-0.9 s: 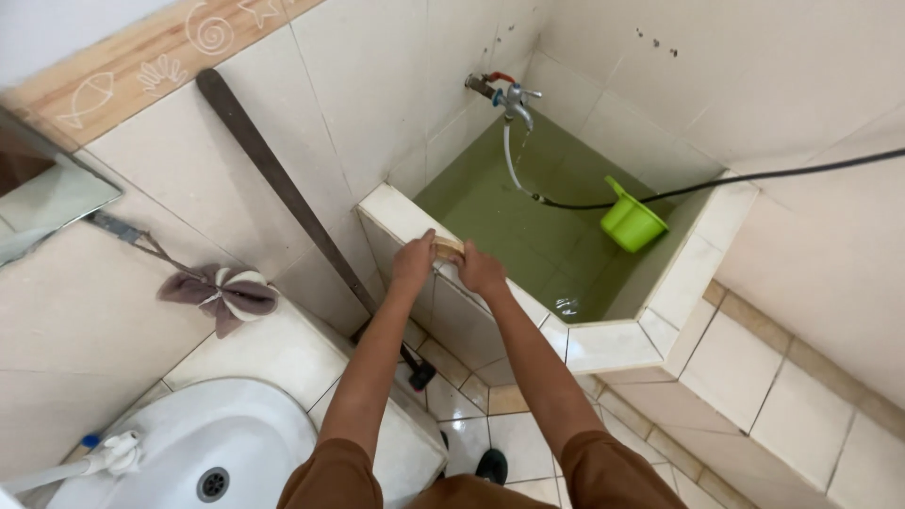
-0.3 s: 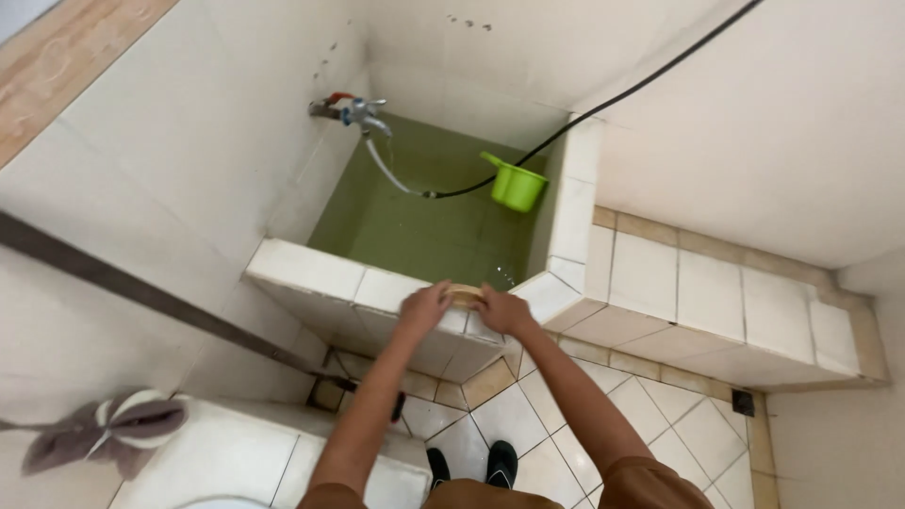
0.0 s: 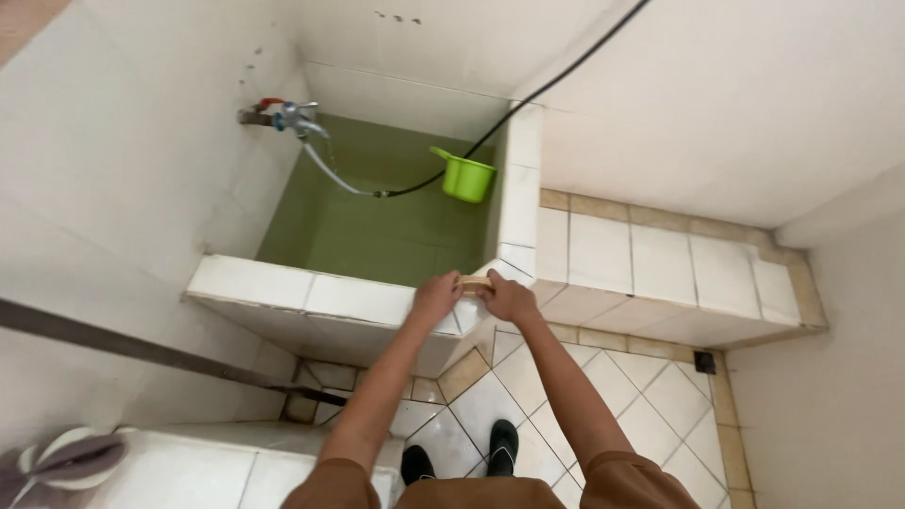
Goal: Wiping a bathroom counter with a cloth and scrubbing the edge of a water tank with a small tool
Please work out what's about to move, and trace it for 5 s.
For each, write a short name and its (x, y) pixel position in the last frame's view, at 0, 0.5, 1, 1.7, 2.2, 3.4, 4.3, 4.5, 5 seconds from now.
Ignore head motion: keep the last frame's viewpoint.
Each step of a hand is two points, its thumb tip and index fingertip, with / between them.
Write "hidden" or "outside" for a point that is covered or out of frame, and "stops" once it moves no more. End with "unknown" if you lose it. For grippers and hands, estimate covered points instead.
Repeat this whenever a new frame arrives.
small wooden scrub brush: (474, 286) (517, 264) (528, 239) (527, 215) (525, 185) (533, 141) (528, 136) (531, 147) (527, 154)
left hand: (464, 285)/(461, 279) (504, 257)/(502, 257) (515, 240)/(508, 238) (514, 211)/(508, 215) (518, 187)/(511, 180) (526, 151)/(510, 154) (524, 144)/(512, 148) (529, 153)/(514, 155) (523, 159)/(510, 167)
right hand: (475, 290)/(486, 283) (522, 269)/(530, 271) (536, 241)/(538, 238) (535, 216)/(544, 218) (533, 184)/(539, 184) (548, 134)/(543, 132) (538, 133)/(537, 129) (540, 143)/(537, 141) (535, 149)/(531, 148)

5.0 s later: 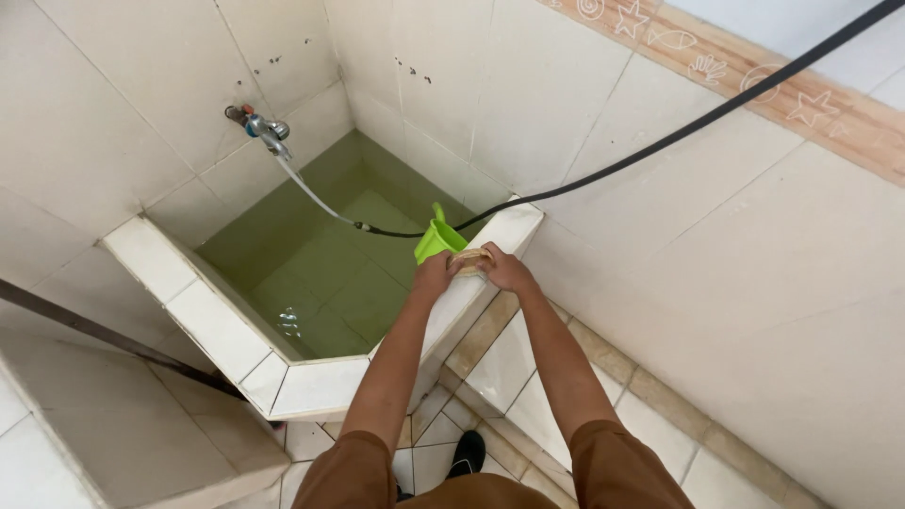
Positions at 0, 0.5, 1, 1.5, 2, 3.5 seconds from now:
small wooden scrub brush: (471, 259) (455, 281) (432, 311) (423, 318) (398, 339) (127, 373)
left hand: (463, 261)/(454, 262) (446, 277)/(440, 276) (421, 312)/(423, 305) (412, 317)/(414, 306) (388, 336)/(387, 327) (94, 379)/(102, 360)
right hand: (473, 258)/(479, 255) (461, 284)/(469, 276) (432, 314)/(449, 311) (424, 322)/(437, 320) (398, 346)/(410, 340) (135, 380)/(147, 369)

